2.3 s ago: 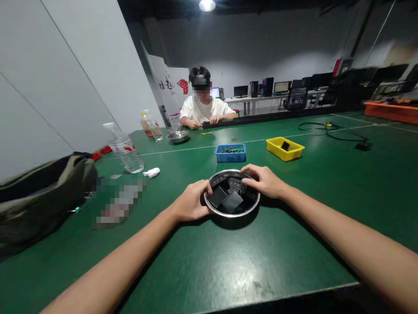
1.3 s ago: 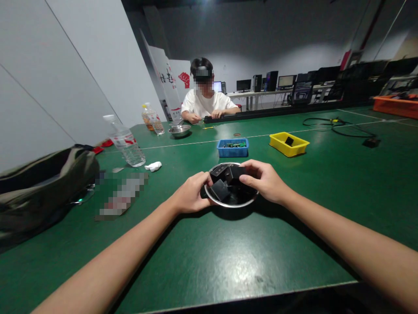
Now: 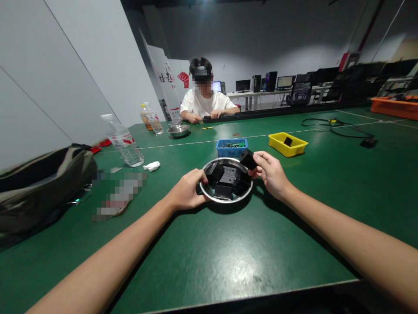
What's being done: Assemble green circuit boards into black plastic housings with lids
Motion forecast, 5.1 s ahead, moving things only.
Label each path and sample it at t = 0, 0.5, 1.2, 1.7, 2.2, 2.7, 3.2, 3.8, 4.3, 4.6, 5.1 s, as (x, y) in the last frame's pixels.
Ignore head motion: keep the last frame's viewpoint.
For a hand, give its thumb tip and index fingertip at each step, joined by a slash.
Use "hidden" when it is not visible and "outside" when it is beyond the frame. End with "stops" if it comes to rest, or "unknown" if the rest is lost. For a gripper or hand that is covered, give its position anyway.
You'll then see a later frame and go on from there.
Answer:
steel bowl of black housings: (227, 181) (227, 182) (188, 154) stops
black plastic housing: (248, 160) (248, 159) (243, 167) (238, 172) (222, 174) (229, 172) (228, 178) stops
left hand: (210, 193)/(205, 187) (211, 193)/(206, 187) (190, 163)/(180, 162) (196, 168)/(188, 158) (227, 185)/(219, 174) (227, 182)/(224, 183) (226, 185)/(225, 177) stops
right hand: (251, 156)/(252, 159) (248, 159)/(252, 155) (242, 174)/(245, 164) (240, 180)/(236, 169) (230, 178)/(228, 168) (231, 179)/(230, 169) (232, 185)/(227, 175) stops

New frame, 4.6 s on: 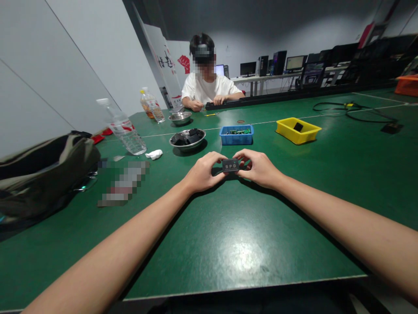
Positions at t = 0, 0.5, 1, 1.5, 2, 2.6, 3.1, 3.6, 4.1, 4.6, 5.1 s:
black plastic housing: (231, 166) (231, 165) (230, 166) (227, 166) (229, 165) (229, 166) (229, 165) (229, 165) (229, 166) (217, 169) (221, 172)
left hand: (227, 172)/(229, 165) (227, 173)/(228, 165) (227, 173)/(228, 165) (229, 174)/(229, 161) (227, 172)/(228, 162) (227, 173)/(228, 164) (227, 174)/(228, 164) (227, 174)/(228, 164) (228, 174)/(228, 165) (212, 171)/(218, 168) (219, 164)/(217, 173)
right hand: (237, 173)/(232, 163) (236, 173)/(232, 164) (235, 173)/(230, 160) (235, 173)/(230, 160) (237, 172)/(230, 163) (238, 173)/(230, 164) (237, 173)/(230, 164) (237, 173)/(230, 163) (238, 173)/(230, 164) (247, 158)/(244, 151) (247, 145)/(247, 138)

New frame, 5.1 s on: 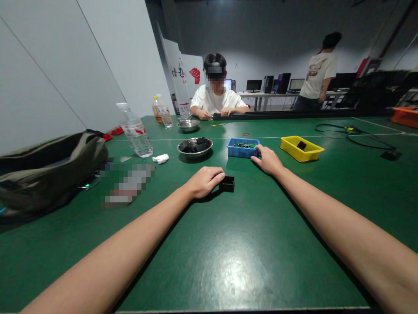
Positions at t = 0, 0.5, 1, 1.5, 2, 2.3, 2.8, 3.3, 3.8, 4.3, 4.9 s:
blue tray of circuit boards: (244, 147) (244, 161) (239, 163) (238, 162) (238, 163) (237, 163) (237, 163) (243, 152) (244, 147) stops
green circuit board: hidden hidden hidden hidden hidden (221, 168) (221, 157) (217, 155) (221, 158) (248, 177) (248, 185)
left hand: (226, 174)/(222, 183) (222, 168)/(223, 168) (224, 170)/(228, 169) (223, 173)/(228, 169) (224, 171)/(224, 171) (225, 169)/(224, 168) (221, 161)/(220, 158) (218, 159)/(214, 159) (221, 163)/(218, 161) (247, 181)/(241, 183) (230, 192)/(229, 183)
right hand: (252, 158)/(252, 151) (255, 172)/(257, 170) (255, 177)/(254, 176) (255, 176)/(252, 175) (253, 177)/(252, 176) (252, 177)/(252, 176) (252, 177)/(252, 176) (252, 157)/(253, 156) (257, 152)/(254, 144) (245, 184)/(239, 174) (255, 188)/(244, 182)

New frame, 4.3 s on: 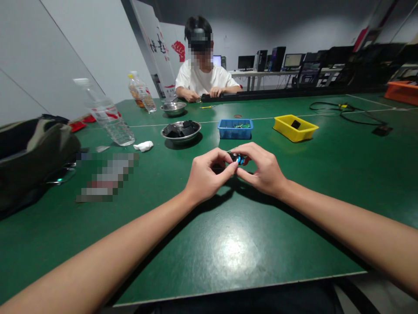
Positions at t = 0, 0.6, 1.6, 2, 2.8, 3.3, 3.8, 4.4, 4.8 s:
green circuit board: (238, 160) (240, 169) (240, 169) (240, 169) (241, 165) (238, 169) stops
left hand: (237, 165)/(231, 167) (221, 177)/(220, 168) (223, 177)/(222, 166) (223, 175)/(223, 164) (219, 175)/(219, 166) (217, 177)/(220, 166) (216, 177)/(220, 167) (219, 177)/(221, 164) (220, 176)/(222, 163)
right hand: (236, 167)/(228, 157) (247, 171)/(235, 166) (247, 172)/(236, 166) (247, 172)/(236, 166) (242, 172)/(238, 166) (240, 175)/(236, 164) (240, 175)/(236, 166) (288, 137)/(295, 129) (292, 136)/(298, 134)

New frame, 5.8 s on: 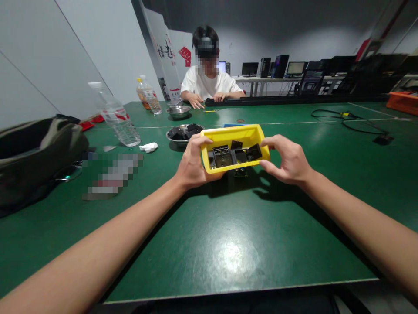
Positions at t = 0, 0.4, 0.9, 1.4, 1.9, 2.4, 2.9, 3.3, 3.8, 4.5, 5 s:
yellow tray of lids: (235, 149) (246, 161) (246, 160) (245, 161) (255, 166) (251, 163) (255, 166) (257, 168) (253, 165) (224, 138) (223, 139)
flat black plastic lid: hidden hidden hidden hidden hidden hidden hidden hidden hidden (258, 154) (265, 176)
left hand: (224, 172)/(212, 144) (233, 184)/(224, 152) (231, 183)/(225, 151) (232, 185)/(224, 153) (240, 186)/(234, 159) (238, 187)/(230, 155) (239, 186)/(233, 158) (241, 185)/(237, 161) (238, 187)/(231, 158) (222, 159)/(201, 137) (216, 155)/(200, 138)
right hand: (260, 161)/(259, 149) (249, 165)/(240, 156) (253, 165)/(245, 163) (260, 160)/(248, 157) (238, 174)/(232, 162) (250, 162)/(239, 155) (237, 178)/(231, 170) (235, 181)/(230, 177) (236, 191)/(234, 186) (259, 147)/(252, 152) (259, 156)/(256, 154)

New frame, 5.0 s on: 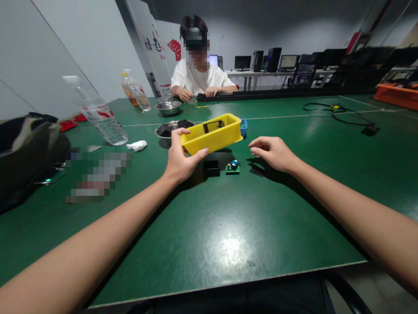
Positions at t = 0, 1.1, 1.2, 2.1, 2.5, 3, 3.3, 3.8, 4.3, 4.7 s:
black plastic housing: (212, 168) (209, 167) (208, 167) (209, 163) (210, 163) (211, 162) (211, 164) (212, 158) (205, 169) (206, 169)
yellow tray of lids: (211, 134) (291, 129) (294, 129) stops
left hand: (207, 152)/(189, 135) (218, 177)/(216, 166) (218, 176)/(214, 166) (213, 172)/(206, 161) (214, 171)/(209, 160) (214, 171)/(210, 160) (214, 171)/(211, 160) (216, 166)/(212, 155) (202, 165)/(217, 172) (200, 167)/(215, 173)
right hand: (251, 150)/(248, 149) (292, 135)/(301, 132) (294, 136)/(305, 134) (238, 175)/(236, 167) (239, 172)/(239, 163) (236, 169)/(231, 163) (241, 167)/(241, 166) stops

